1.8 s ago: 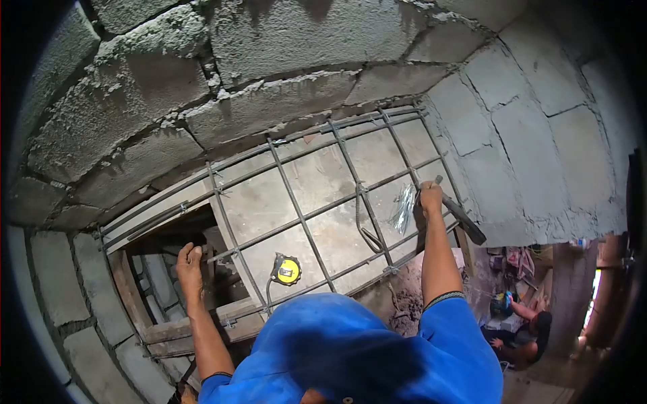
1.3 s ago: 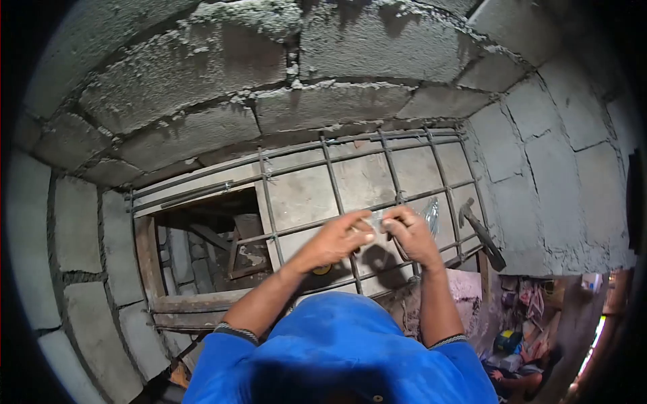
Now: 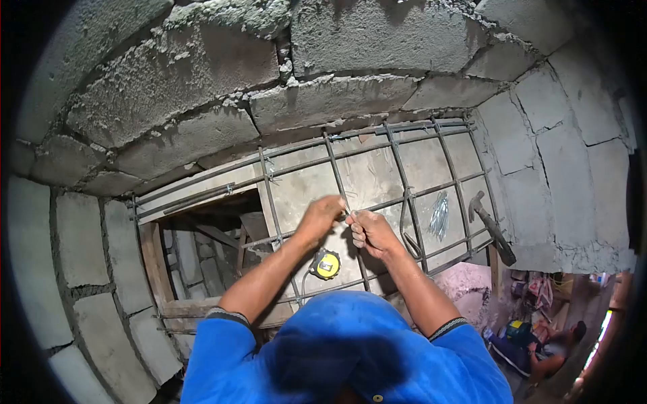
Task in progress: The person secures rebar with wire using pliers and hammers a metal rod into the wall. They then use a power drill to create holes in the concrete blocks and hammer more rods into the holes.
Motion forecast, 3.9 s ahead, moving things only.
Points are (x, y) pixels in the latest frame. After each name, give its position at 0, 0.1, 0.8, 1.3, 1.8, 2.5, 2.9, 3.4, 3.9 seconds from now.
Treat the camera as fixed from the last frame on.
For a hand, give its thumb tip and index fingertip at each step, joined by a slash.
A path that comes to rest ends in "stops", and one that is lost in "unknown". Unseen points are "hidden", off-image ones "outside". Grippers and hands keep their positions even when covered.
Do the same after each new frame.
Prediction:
bent steel rebar-tying hook: (405, 227) (405, 227) (404, 227) (403, 220) (401, 214) (356, 188) (363, 185) (375, 163) (354, 183)
short silver tie wire: (349, 213) (351, 208) (318, 157) (331, 158) (332, 148) (333, 157) stops
left hand: (344, 206)/(343, 198) (351, 207)/(356, 203) (311, 154)/(312, 151) (326, 149)/(329, 151) (325, 145)/(328, 146) (325, 144)/(328, 145) (332, 148)/(346, 173) (345, 157)/(351, 156) (328, 154)/(346, 158)
right hand: (354, 213)/(350, 222) (355, 213)/(351, 222) (411, 246)/(420, 232) (402, 239)/(404, 226) (399, 232)/(401, 224) (361, 196)/(361, 187) (369, 188)/(364, 186) (383, 166)/(386, 163) (363, 204)/(371, 195)

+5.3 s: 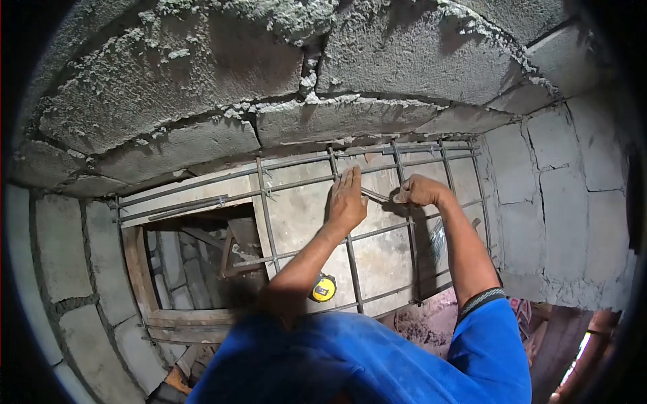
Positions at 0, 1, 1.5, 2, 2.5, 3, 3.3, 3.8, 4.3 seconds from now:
bent steel rebar-tying hook: (382, 199) (352, 214) (377, 190) (381, 192) (432, 195) (453, 216) (456, 216) (497, 236) (379, 256)
short silver tie wire: hidden hidden hidden hidden hidden hidden (447, 229) (420, 247) (366, 277)
left hand: (365, 197)/(356, 167) (338, 191)/(342, 194) (340, 186)/(347, 186) (351, 185)/(346, 192) (349, 184)/(339, 191) (297, 230)/(296, 231) (270, 238)/(272, 238) (319, 249)/(315, 237) (360, 268)/(366, 261)
right hand: (394, 207)/(402, 204) (355, 233)/(365, 239) (385, 195)/(397, 194) (380, 197)/(392, 200) (429, 198)/(427, 202) (442, 224)/(441, 224) (449, 227)/(447, 228) (489, 229)/(486, 229) (382, 276)/(378, 273)

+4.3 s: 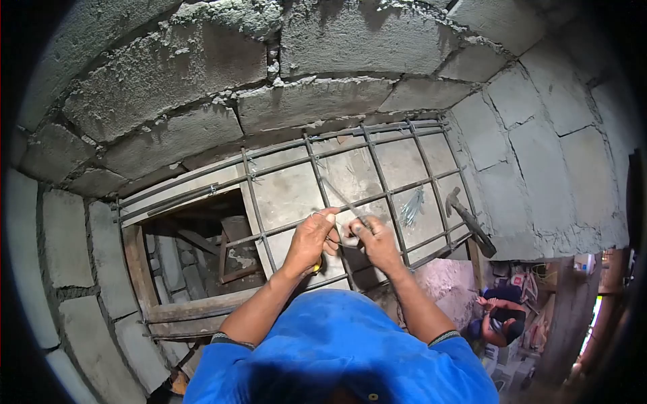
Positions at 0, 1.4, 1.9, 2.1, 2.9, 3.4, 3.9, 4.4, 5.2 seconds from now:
bent steel rebar-tying hook: (351, 207) (345, 222) (345, 216) (368, 216) (367, 229) (365, 235) (356, 237) (356, 237) (370, 222)
short silver tie wire: (342, 227) (332, 221) (316, 206) (310, 202) (329, 211) stops
left hand: (333, 216)/(340, 214) (329, 218)/(328, 207) (315, 214)/(318, 219) (305, 204)/(302, 207) (321, 205)/(321, 205) (327, 205)/(328, 209) (325, 208)/(327, 216) (338, 216)/(334, 222) (344, 211)/(352, 215)
right hand: (356, 224)/(353, 225) (336, 231)/(334, 236) (343, 230)/(341, 231) (369, 230)/(369, 229) (372, 238)/(373, 234) (371, 237)/(365, 241) (360, 243)/(353, 242) (358, 241)/(352, 240) (382, 228)/(387, 228)

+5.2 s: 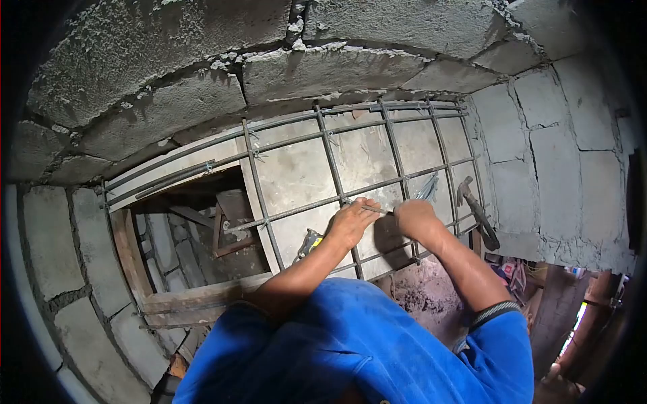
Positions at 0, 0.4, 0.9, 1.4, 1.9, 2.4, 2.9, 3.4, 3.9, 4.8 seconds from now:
bent steel rebar-tying hook: (387, 212) (365, 228) (395, 179) (383, 199) (363, 168) (381, 222) (359, 242) (368, 229) (364, 217) (381, 237)
left hand: (359, 199)/(367, 202) (350, 197)/(358, 204) (325, 185)/(351, 202) (347, 208)/(344, 192) (349, 201)/(338, 185) (349, 188)/(324, 177) (355, 192)/(336, 181) (271, 225)/(257, 218) (269, 273)/(254, 266) (272, 272)/(266, 276)
right hand: (400, 221)/(404, 221) (371, 252)/(377, 245) (398, 171)/(408, 180) (408, 218)/(409, 204) (360, 150)/(366, 136) (412, 205)/(406, 213) (391, 242)/(384, 250) (370, 244)/(383, 238) (380, 223)/(383, 219) (374, 234)/(378, 232)

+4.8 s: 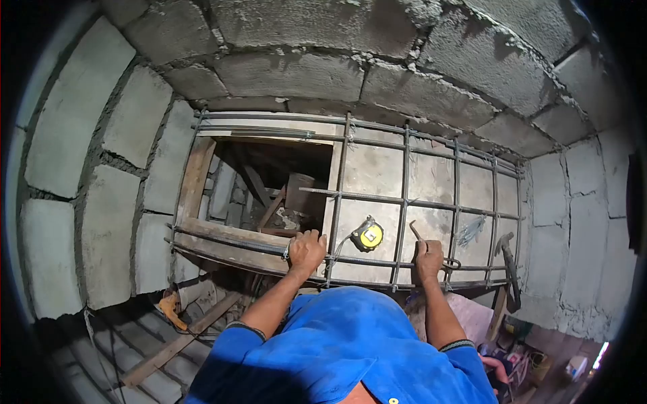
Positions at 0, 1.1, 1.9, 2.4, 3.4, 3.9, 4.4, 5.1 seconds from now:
left hand: (323, 237)/(316, 240) (317, 244)/(315, 238) (264, 220)/(250, 224) (262, 222)/(251, 226) stops

